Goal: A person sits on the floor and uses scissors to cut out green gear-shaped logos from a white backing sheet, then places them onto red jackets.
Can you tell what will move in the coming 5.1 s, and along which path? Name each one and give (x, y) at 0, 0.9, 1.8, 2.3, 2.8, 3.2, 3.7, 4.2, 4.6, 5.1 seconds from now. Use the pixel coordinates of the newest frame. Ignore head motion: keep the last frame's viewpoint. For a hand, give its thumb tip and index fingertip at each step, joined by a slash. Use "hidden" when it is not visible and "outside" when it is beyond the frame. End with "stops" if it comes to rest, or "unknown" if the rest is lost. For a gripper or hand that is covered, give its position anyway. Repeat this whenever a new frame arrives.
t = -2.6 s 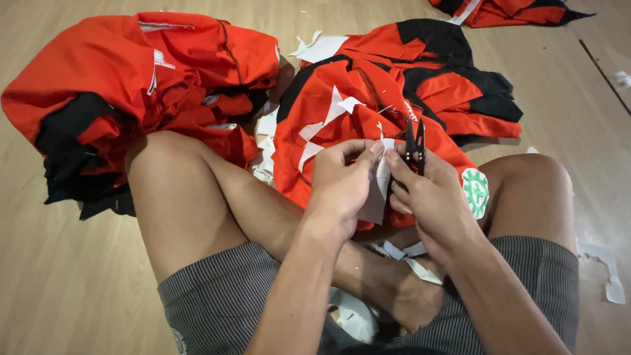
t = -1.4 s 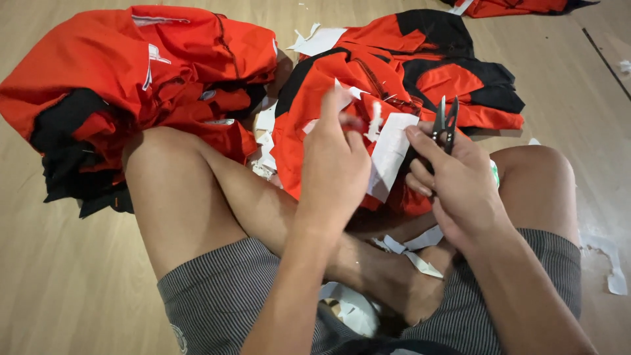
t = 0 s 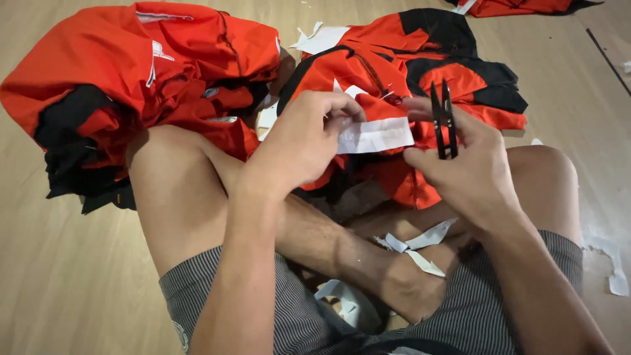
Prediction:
black thread snips: (444, 120) (444, 110) (452, 121) (447, 118) (454, 103) (443, 98) (446, 97) (488, 93) (435, 128) (432, 147)
red and black jacket with green gear logo: (365, 118) (367, 115) (367, 116) (367, 118) (368, 118) (369, 116) (368, 110) (371, 111) stops
left hand: (340, 123)/(360, 124) (376, 155)/(372, 161) (393, 167)/(387, 148) (402, 156)/(405, 153) (397, 197)/(408, 150) (414, 140)/(408, 149) (385, 96)/(390, 105) (362, 87)/(368, 98) (366, 95)/(371, 101) (389, 140)/(381, 152)
right hand: (418, 157)/(409, 104) (417, 131)/(408, 128) (420, 132)/(417, 139) (429, 118)/(427, 131) (439, 95)/(433, 121) (421, 99)/(416, 115) (412, 105)/(408, 113) (436, 100)/(456, 82) (396, 139)/(404, 135) (395, 159)/(399, 147)

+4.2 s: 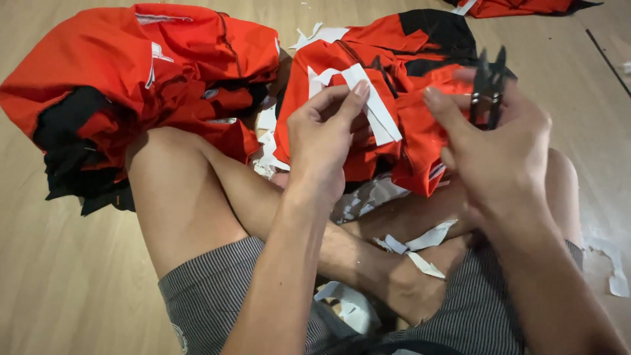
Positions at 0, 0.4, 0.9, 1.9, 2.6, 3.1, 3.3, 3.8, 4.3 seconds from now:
black thread snips: (487, 91) (435, 127) (431, 147) (413, 149) (390, 53) (374, 169) (394, 174) (406, 158) (388, 171)
red and black jacket with green gear logo: (370, 110) (373, 109) (374, 113) (381, 109) (367, 69) (364, 98) (364, 96) (370, 98) (369, 101)
left hand: (361, 86)/(367, 97) (364, 94)/(370, 100) (388, 139)/(380, 152) (392, 103)/(397, 95) outside (350, 136)/(348, 140) (359, 145)/(363, 137) (365, 116)/(336, 89) (363, 131)/(335, 121)
right hand: (435, 99)/(456, 80) (395, 138)/(403, 134) (394, 159)/(398, 146) (402, 152)/(406, 131) (368, 52)/(380, 13) (360, 173)/(362, 157) (380, 176)/(394, 159) (390, 163)/(401, 132) (380, 169)/(385, 137)

